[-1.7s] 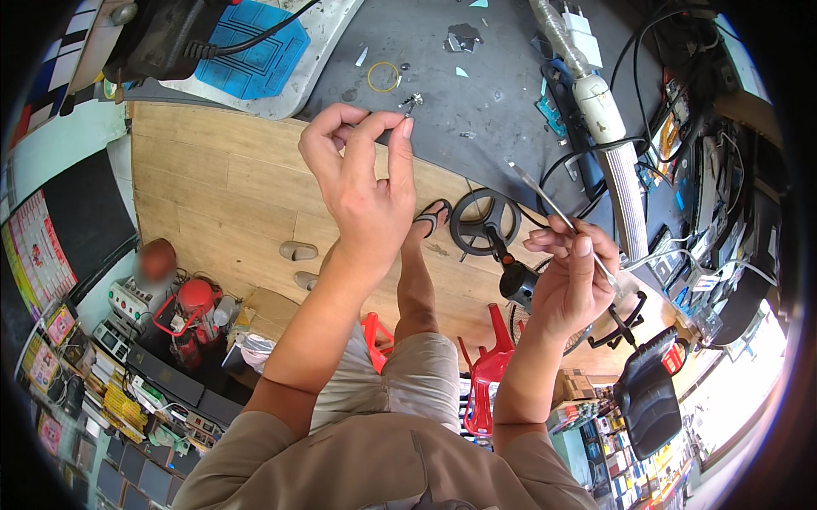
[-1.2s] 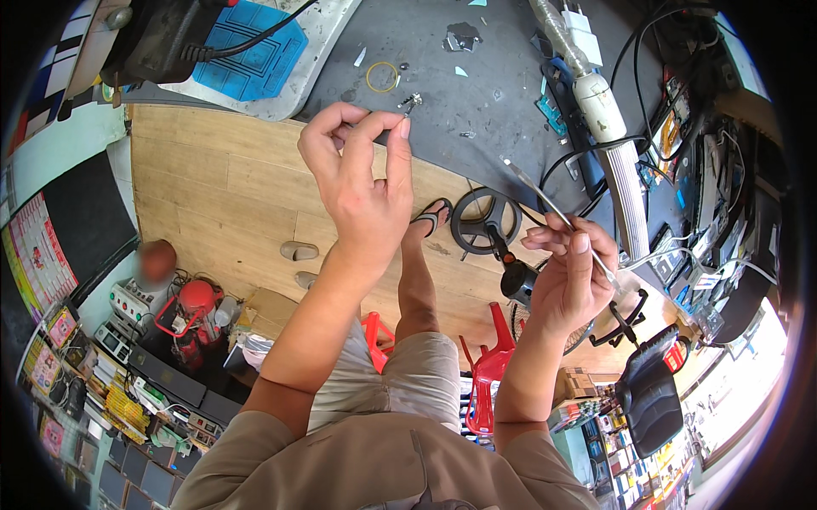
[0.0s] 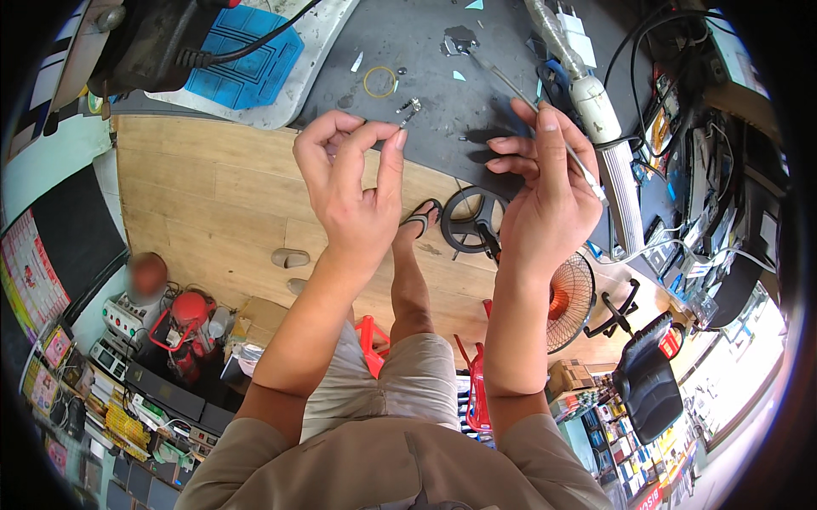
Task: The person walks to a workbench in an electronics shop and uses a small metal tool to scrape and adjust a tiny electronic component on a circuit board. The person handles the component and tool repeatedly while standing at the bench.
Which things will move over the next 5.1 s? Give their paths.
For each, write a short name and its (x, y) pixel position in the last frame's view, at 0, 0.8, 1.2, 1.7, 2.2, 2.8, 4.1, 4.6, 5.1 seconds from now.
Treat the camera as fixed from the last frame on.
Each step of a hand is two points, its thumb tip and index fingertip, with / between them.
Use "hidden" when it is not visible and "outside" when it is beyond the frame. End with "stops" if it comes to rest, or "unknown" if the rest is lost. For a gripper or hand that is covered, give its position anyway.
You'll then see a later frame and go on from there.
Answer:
thin metal spatula tool: (537, 112) (518, 174) (492, 176) (490, 175) (490, 174) (491, 175) (528, 147) (532, 109) (516, 160)
right hand: (551, 118)/(538, 107) (526, 186)/(522, 168) (498, 191)/(500, 172) (495, 189)/(495, 171) (494, 188)/(496, 169) (496, 188)/(496, 170) (544, 163)/(534, 146) (551, 120)/(538, 111) (530, 172)/(525, 156)

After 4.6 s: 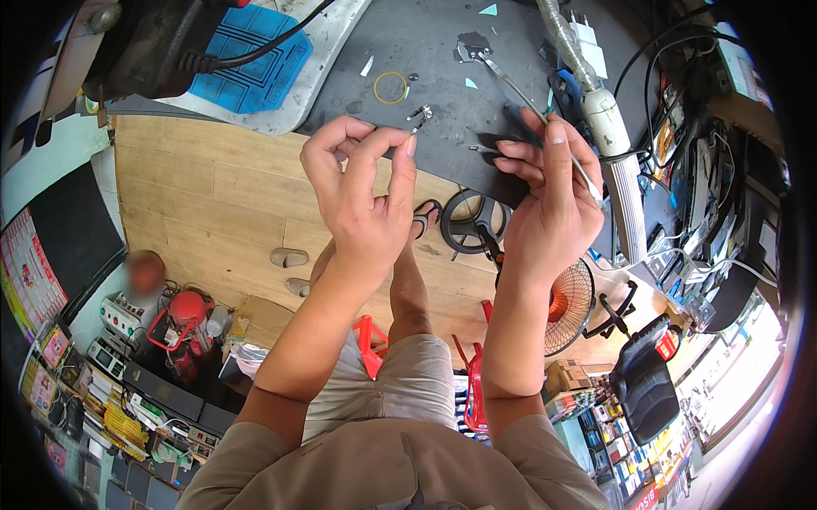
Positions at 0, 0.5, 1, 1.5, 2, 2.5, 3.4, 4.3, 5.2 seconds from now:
thin metal spatula tool: (543, 119) (525, 170) (501, 186) (499, 185) (499, 184) (499, 183) (503, 183) (544, 147) (543, 175)
right hand: (562, 131)/(548, 120) (539, 183)/(534, 165) (505, 201)/(507, 182) (503, 197)/(503, 180) (504, 197)/(504, 179) (504, 198)/(504, 179) (510, 194)/(506, 178) (553, 158)/(547, 143) (557, 175)/(550, 156)

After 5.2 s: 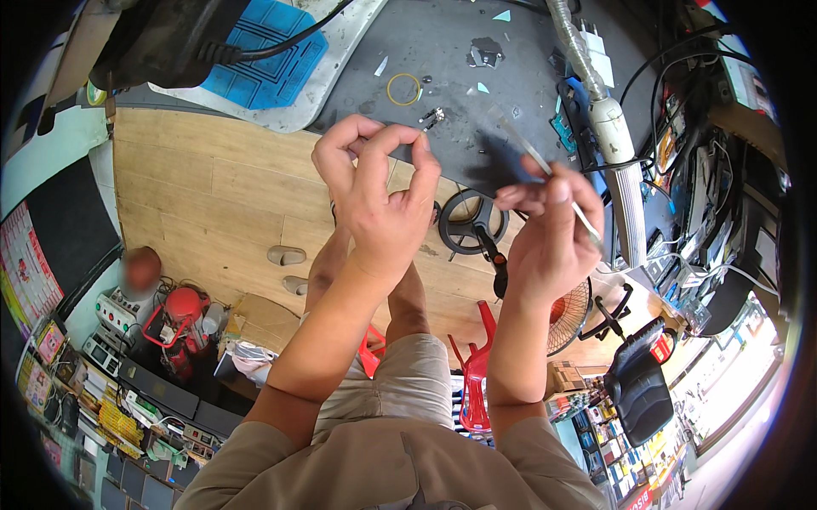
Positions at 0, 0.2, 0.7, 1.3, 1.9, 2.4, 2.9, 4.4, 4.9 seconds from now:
thin metal spatula tool: (549, 172) (517, 182) (507, 179) (510, 178) (518, 179) (519, 180) (558, 129) (508, 181) (507, 180)
right hand: (563, 173)/(556, 154) (523, 197)/(523, 178) (508, 193)/(512, 176) (517, 193)/(516, 175) (529, 195)/(526, 178) (532, 196)/(528, 178) (575, 139)/(561, 125) (515, 197)/(516, 179) (511, 193)/(512, 175)

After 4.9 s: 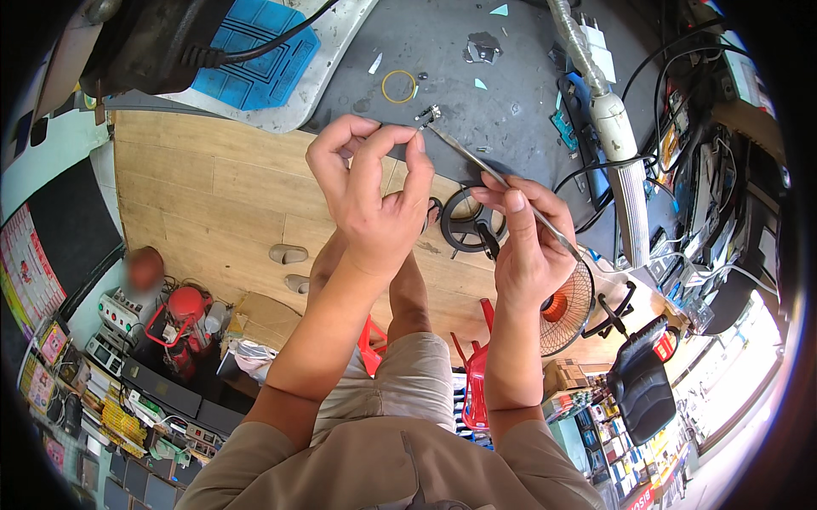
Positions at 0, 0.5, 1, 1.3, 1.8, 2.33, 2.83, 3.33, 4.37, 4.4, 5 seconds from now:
thin metal spatula tool: (507, 186) (507, 187) (517, 187) (560, 182) (554, 145) (540, 98) (535, 128) stops
left hand: (413, 144)/(407, 130) (414, 144)/(407, 131) (410, 151)/(400, 133) (373, 179)/(344, 155) (350, 286)/(346, 270) (348, 295)/(344, 284) (348, 294)/(343, 285) (346, 292)/(342, 283) (225, 257)/(229, 249) (222, 255)/(227, 248) (215, 224)/(225, 220)
right hand: (511, 199)/(512, 181) (510, 201)/(514, 183) (523, 201)/(525, 183) (557, 212)/(564, 189) (545, 201)/(549, 168) (524, 178)/(535, 134) (509, 191)/(539, 146) (503, 199)/(534, 155) (441, 368)/(437, 367) (440, 363)/(436, 360) (416, 354)/(413, 349)

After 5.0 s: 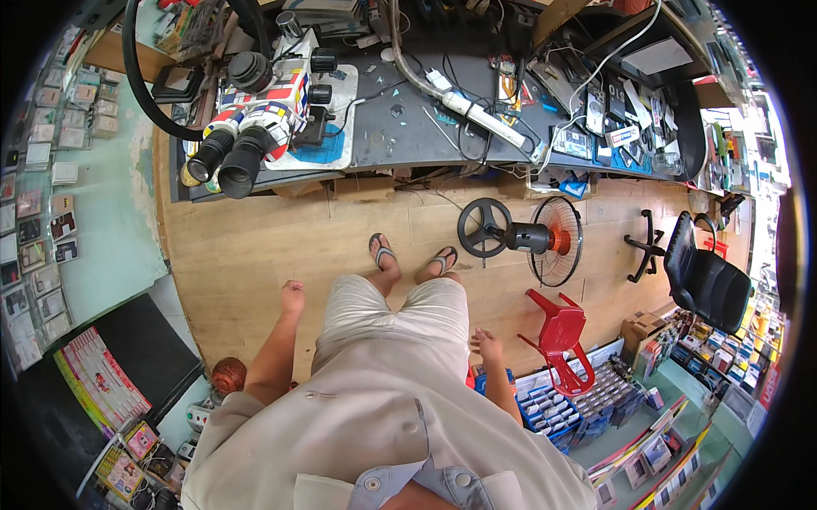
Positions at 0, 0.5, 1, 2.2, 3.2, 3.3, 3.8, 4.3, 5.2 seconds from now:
black office chair: (702, 275) (702, 275) (702, 275) (702, 275) (702, 275) (702, 275) (702, 275) (700, 273) (716, 261)
left hand: (295, 289)/(301, 284) (306, 286)/(309, 284) (334, 289)/(335, 284) (436, 268)/(439, 266) (608, 259)/(611, 254) (617, 258)/(619, 252) (650, 238)/(650, 236) (661, 244)/(661, 239) (652, 231)/(644, 222)
right hand: (476, 327)/(474, 329) (473, 331)/(469, 332) (461, 382)/(454, 384) (448, 391)/(442, 390) (553, 367)/(548, 367) (562, 363)/(556, 363) (645, 307)/(639, 309) (658, 296)/(663, 296) (686, 242)/(690, 230)

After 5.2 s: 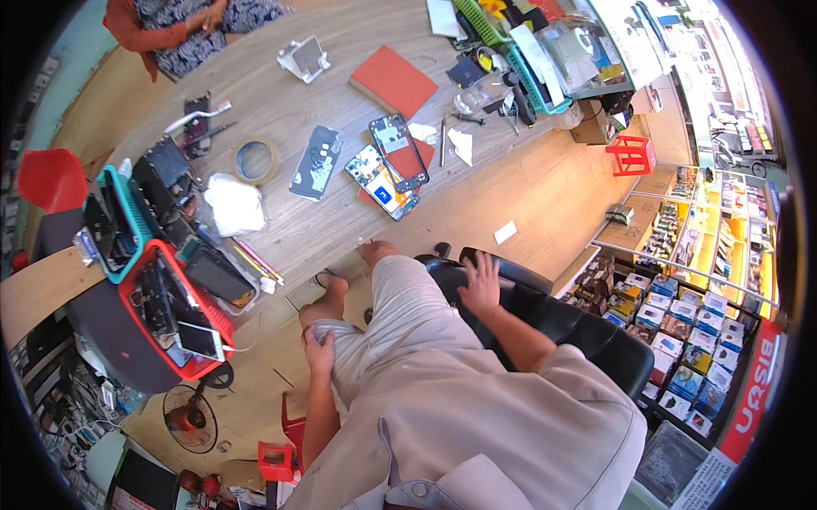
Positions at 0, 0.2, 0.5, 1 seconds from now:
black office chair: (536, 325) (520, 311) (516, 301) (509, 291)
left hand: (331, 334)/(313, 324) (350, 322)/(325, 313) (346, 321)/(320, 313) (335, 307)/(314, 308)
right hand: (459, 289)/(467, 259) (483, 278)/(490, 249) (491, 270)/(492, 246) (474, 255)/(483, 233)

